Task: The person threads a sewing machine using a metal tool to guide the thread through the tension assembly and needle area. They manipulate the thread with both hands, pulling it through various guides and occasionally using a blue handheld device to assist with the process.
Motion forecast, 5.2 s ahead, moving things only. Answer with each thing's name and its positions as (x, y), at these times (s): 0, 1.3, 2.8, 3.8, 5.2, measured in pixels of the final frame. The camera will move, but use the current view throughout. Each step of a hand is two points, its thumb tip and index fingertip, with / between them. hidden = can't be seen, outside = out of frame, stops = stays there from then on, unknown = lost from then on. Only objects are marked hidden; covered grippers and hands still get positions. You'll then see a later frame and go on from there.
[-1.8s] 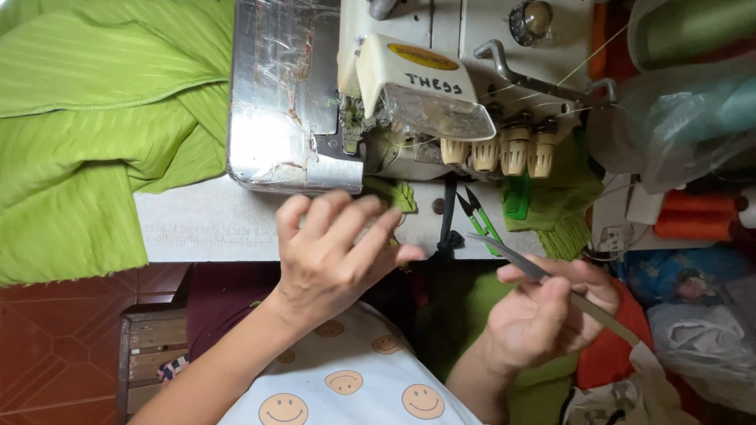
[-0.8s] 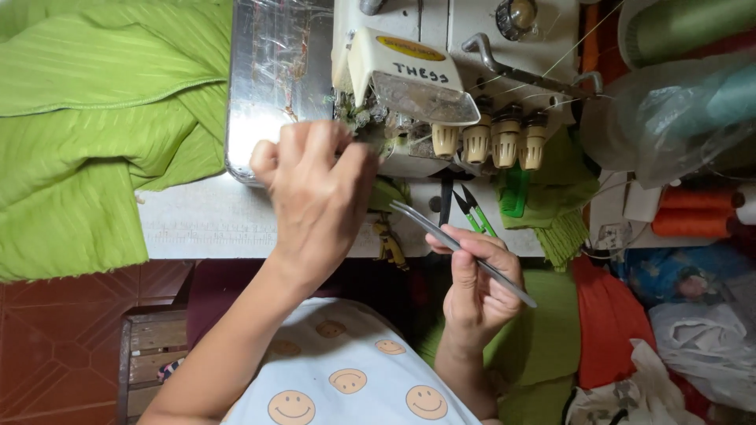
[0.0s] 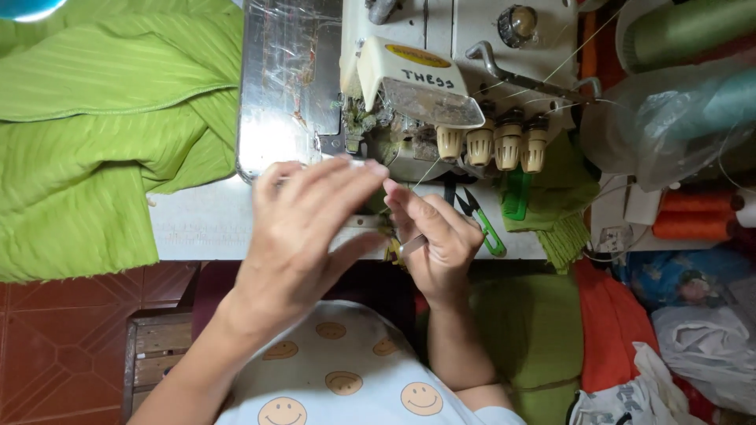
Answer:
metal tweezers: (412, 244) (463, 283) (473, 210) (488, 187) (479, 227)
light green thread: (425, 175) (395, 180) (382, 169) (428, 164) (437, 165)
left hand: (381, 224)/(374, 177) (362, 201)/(357, 209) (298, 173)/(306, 168) (288, 175)/(300, 167) (394, 190)/(394, 158)
right hand: (391, 201)/(395, 186) (560, 307)/(448, 250) (458, 215)/(479, 213) (476, 185)/(495, 191) (467, 230)/(485, 231)

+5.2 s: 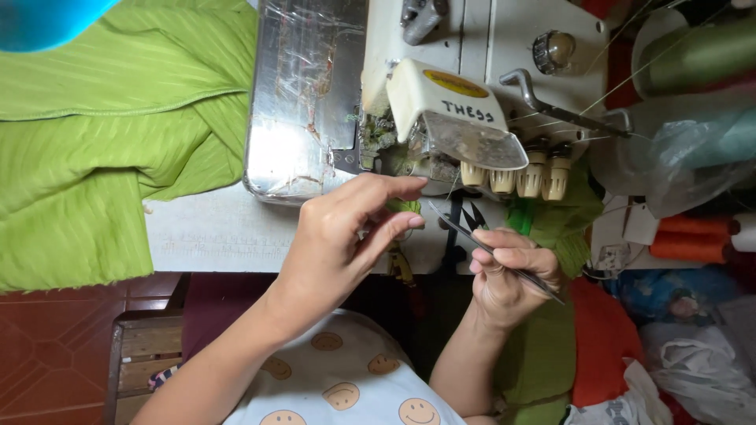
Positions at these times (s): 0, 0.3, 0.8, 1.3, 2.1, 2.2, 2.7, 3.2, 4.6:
metal tweezers: (496, 254) (493, 259) (510, 222) (504, 214) (509, 229) (511, 232) (506, 245) (487, 255) (507, 223)
blue gooseneck lamp: (47, 20) (47, 20) (47, 20) (47, 20) (114, 13) (218, 45) (435, 97) stops
light green thread: (454, 185) (447, 191) (440, 174) (440, 174) hidden hidden hidden hidden hidden
left hand: (419, 221)/(420, 187) (422, 204)/(415, 209) (326, 163)/(347, 158) (325, 162)/(344, 154) (239, 123)/(248, 123) (253, 128)/(260, 115) (340, 208)/(342, 178) (396, 207)/(381, 226) (316, 154)/(326, 153)
right hand: (484, 257)/(502, 259) (474, 257)/(494, 260) (488, 211)/(510, 218) (484, 208)/(505, 217) (485, 207)/(498, 217) (483, 208)/(497, 218) (475, 237)/(496, 238) (472, 256)/(489, 255) (482, 204)/(502, 211)

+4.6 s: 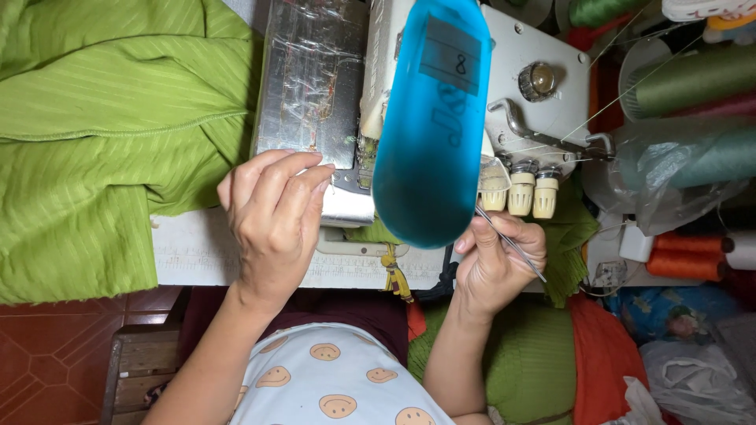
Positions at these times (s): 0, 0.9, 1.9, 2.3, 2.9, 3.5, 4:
metal tweezers: (502, 237) (505, 241) (503, 238) (503, 238) (491, 271) (470, 279) (459, 286)
left hand: (321, 171)/(330, 171) (329, 176)/(336, 176) (330, 176)/(335, 176) (330, 175)/(336, 175) (333, 175)/(337, 175) (337, 176)/(343, 175) (341, 183)/(346, 180)
right hand: (478, 219)/(498, 226) (479, 225)/(499, 233) (478, 220)/(496, 228) (478, 219)/(494, 227) (474, 260)/(490, 259) (461, 236)/(464, 244) (444, 244)/(451, 254)

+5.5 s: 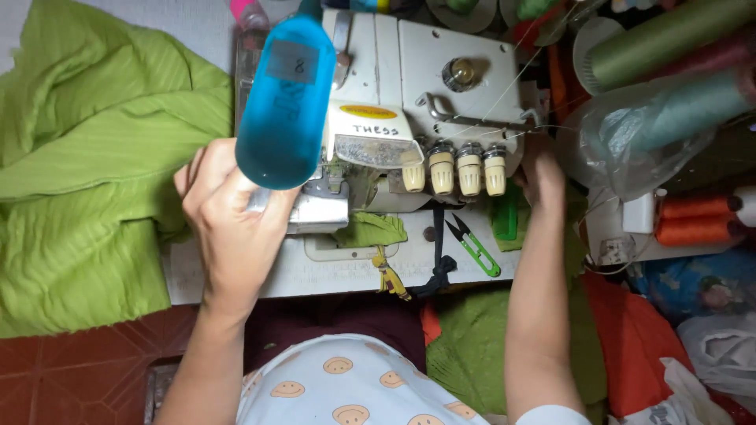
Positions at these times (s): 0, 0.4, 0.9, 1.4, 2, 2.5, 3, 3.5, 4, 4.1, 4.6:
metal tweezers: hidden hidden hidden hidden (642, 281) (367, 263) (363, 260) (425, 280) (439, 233) (432, 229) (417, 222)
blue gooseneck lamp: (285, 104) (285, 104) (285, 104) (285, 104) (285, 104) (285, 104) (285, 104) (285, 104) (201, 140) (200, 146) (167, 127)
light green thread: hidden hidden hidden hidden (274, 204) (312, 190) (306, 195) hidden hidden hidden hidden
left hand: (301, 162)/(283, 171) (290, 175)/(262, 197) (260, 176)/(257, 183) (261, 181)/(251, 198) (262, 192)/(260, 204) (262, 212)/(260, 218) (262, 212)/(263, 219) (319, 214)/(298, 152) (191, 226)/(202, 222) (198, 224)/(185, 221) (161, 191)/(134, 186)
right hand: (522, 132)/(511, 145) (504, 141)/(507, 155) (517, 138)/(512, 130) (535, 133)/(523, 128) (695, 293)/(611, 248) (334, 258)/(343, 252) (331, 253)/(339, 251) (398, 249)/(397, 263) (413, 216)/(422, 212) (408, 209)/(415, 209) (395, 204)/(400, 206)

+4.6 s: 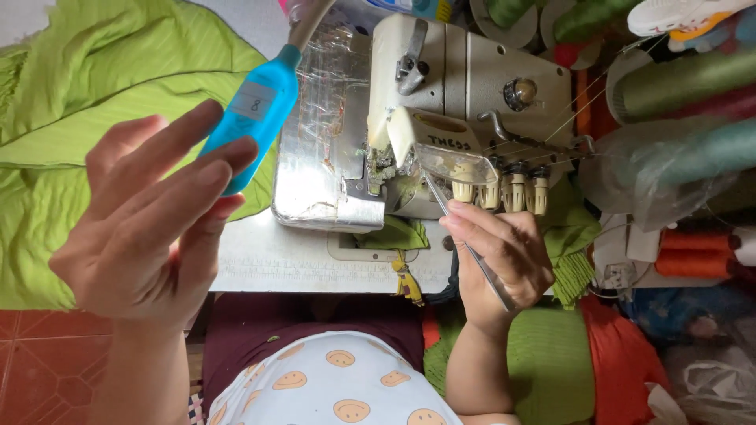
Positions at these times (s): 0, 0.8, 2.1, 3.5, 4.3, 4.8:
metal tweezers: (463, 237) (466, 241) (461, 243) (506, 292) (507, 304) (457, 294)
light green thread: hidden hidden hidden (414, 211) (413, 199) (399, 214)
left hand: (231, 185)/(215, 179) (236, 221)/(188, 188) (252, 222)/(223, 199) (410, 246)/(413, 233) (396, 213)/(384, 220) (388, 236)/(369, 240)
right hand: (441, 216)/(450, 220) (443, 217)/(452, 223) (438, 216)/(445, 222) (477, 283)/(484, 288) (479, 304)/(489, 302) unknown

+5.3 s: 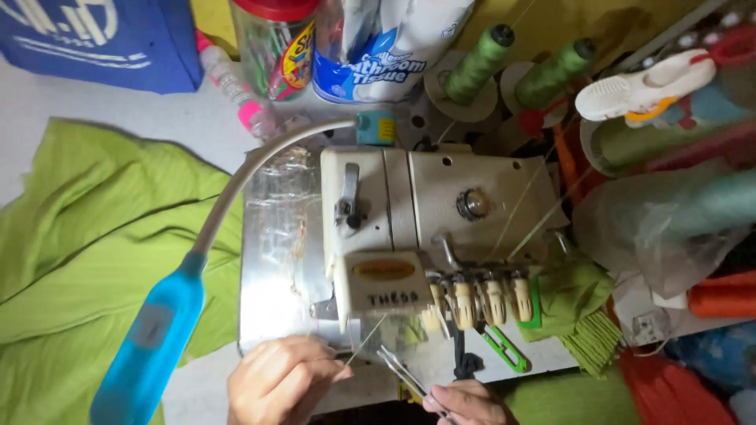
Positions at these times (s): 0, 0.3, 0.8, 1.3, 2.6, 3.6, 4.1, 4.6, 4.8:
metal tweezers: (419, 387) outside (395, 384) (377, 376) (361, 386) (437, 351) (439, 349) (411, 370) (416, 366)
light green thread: (365, 340) (371, 337) (369, 349) (360, 366) (355, 369) (369, 347) stops
left hand: (347, 368)/(339, 369) (359, 372)/(344, 379) (355, 369)/(346, 380) (351, 370)/(341, 383) (342, 371)/(334, 387) (356, 384)/(336, 397) (359, 378)/(341, 394) (357, 376)/(337, 396) (358, 377)/(335, 397)
right hand: outside/(438, 392) (443, 416)/(475, 424) (381, 362)/(385, 377) (362, 343)/(363, 356) (350, 368)/(338, 366) (411, 332)/(432, 339) (404, 322)/(416, 333) (393, 344)/(398, 352) (397, 341)/(403, 353)

